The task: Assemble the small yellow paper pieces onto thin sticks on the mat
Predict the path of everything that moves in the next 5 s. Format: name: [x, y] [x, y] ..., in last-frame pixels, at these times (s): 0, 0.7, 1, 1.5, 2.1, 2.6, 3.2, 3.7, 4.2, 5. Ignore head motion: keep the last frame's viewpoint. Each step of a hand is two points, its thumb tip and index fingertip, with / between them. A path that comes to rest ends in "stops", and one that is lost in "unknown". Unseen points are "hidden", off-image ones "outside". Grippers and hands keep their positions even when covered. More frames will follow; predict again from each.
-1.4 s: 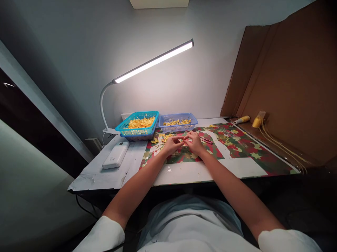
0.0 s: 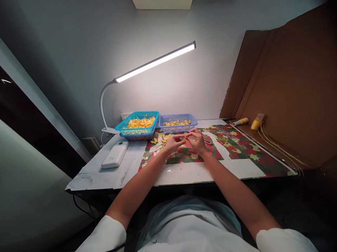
yellow paper flower piece: [185, 138] [157, 116] [139, 113] [144, 115] [145, 116] [149, 116] [150, 117] [150, 118] [152, 118] [154, 120]
left hand: [188, 142]/[188, 137] [158, 120]/[155, 115] [143, 115]/[139, 112] [147, 118]/[142, 114] [148, 119]/[144, 115] [151, 121]/[147, 116] [152, 121]/[148, 117] [153, 121]/[149, 117] [154, 121]/[150, 117] [156, 122]/[152, 118]
right hand: [186, 136]/[185, 138] [196, 136]/[202, 138] [182, 137]/[185, 134] [180, 163]/[178, 150] [184, 152]/[184, 142] [199, 149]/[198, 141] [186, 150]/[186, 142] [186, 147]/[186, 140] unknown

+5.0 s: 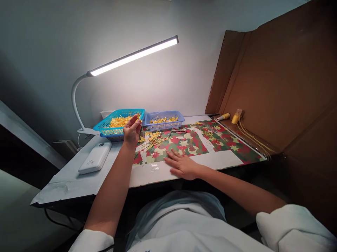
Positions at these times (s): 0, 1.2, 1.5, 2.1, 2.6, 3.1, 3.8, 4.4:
yellow paper flower piece: [139, 118] [155, 123] [164, 126] [167, 131] [168, 132] [170, 137] [173, 144] [173, 144]
left hand: [141, 120]/[137, 115] [156, 125]/[154, 120] [164, 131]/[164, 125] [170, 135]/[170, 128] [169, 135]/[170, 130] [162, 135]/[163, 130] [172, 141]/[174, 139] [173, 130]/[173, 129]
right hand: [172, 168]/[166, 156] [193, 126]/[197, 120] [167, 127]/[165, 126] [168, 130]/[167, 132] [168, 132]/[166, 135] [192, 110]/[190, 113] [190, 112]/[191, 113] [176, 133]/[177, 134]

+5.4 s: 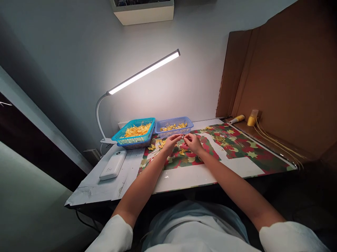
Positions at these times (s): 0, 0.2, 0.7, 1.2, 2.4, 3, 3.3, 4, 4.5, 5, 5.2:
yellow paper flower piece: [182, 152] [182, 152] [182, 152] [185, 147] [186, 141] stops
left hand: [183, 137]/[183, 136] [182, 137]/[182, 137] [185, 141]/[183, 140] [186, 150]/[182, 151] [185, 143]/[182, 145] [186, 144]/[184, 145] [186, 143]/[184, 145] [185, 144]/[184, 144] [185, 145]/[183, 145] [184, 142]/[181, 144] [185, 141]/[181, 143]
right hand: [184, 139]/[184, 140] [183, 138]/[183, 140] [187, 130]/[186, 131] [189, 127]/[188, 124] [189, 140]/[189, 137] [188, 143]/[187, 140] [188, 139]/[189, 139] stops

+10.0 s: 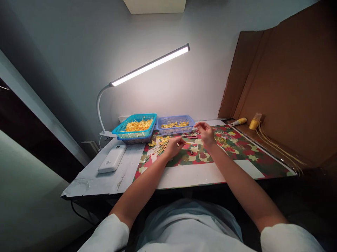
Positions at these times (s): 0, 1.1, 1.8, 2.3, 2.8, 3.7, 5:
yellow paper flower piece: hidden [187, 152] hidden hidden [191, 164] stops
left hand: [185, 144]/[185, 145] [187, 147]/[188, 146] [196, 168]/[192, 167] [196, 169]/[190, 170] [168, 154]/[167, 151] [157, 134]/[156, 136] [177, 143]/[175, 149]
right hand: [197, 123]/[196, 125] [203, 124]/[205, 123] [189, 125]/[190, 124] [183, 127]/[185, 126] unknown

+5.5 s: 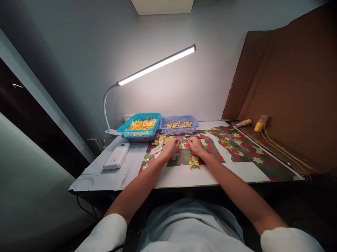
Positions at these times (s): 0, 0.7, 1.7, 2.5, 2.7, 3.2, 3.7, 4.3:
left hand: [180, 141]/[179, 147] [181, 137]/[182, 138] [182, 137]/[182, 137] [184, 138]/[182, 136] [185, 138]/[182, 137] [187, 139]/[186, 138] [185, 141]/[186, 142] [185, 140]/[185, 141]

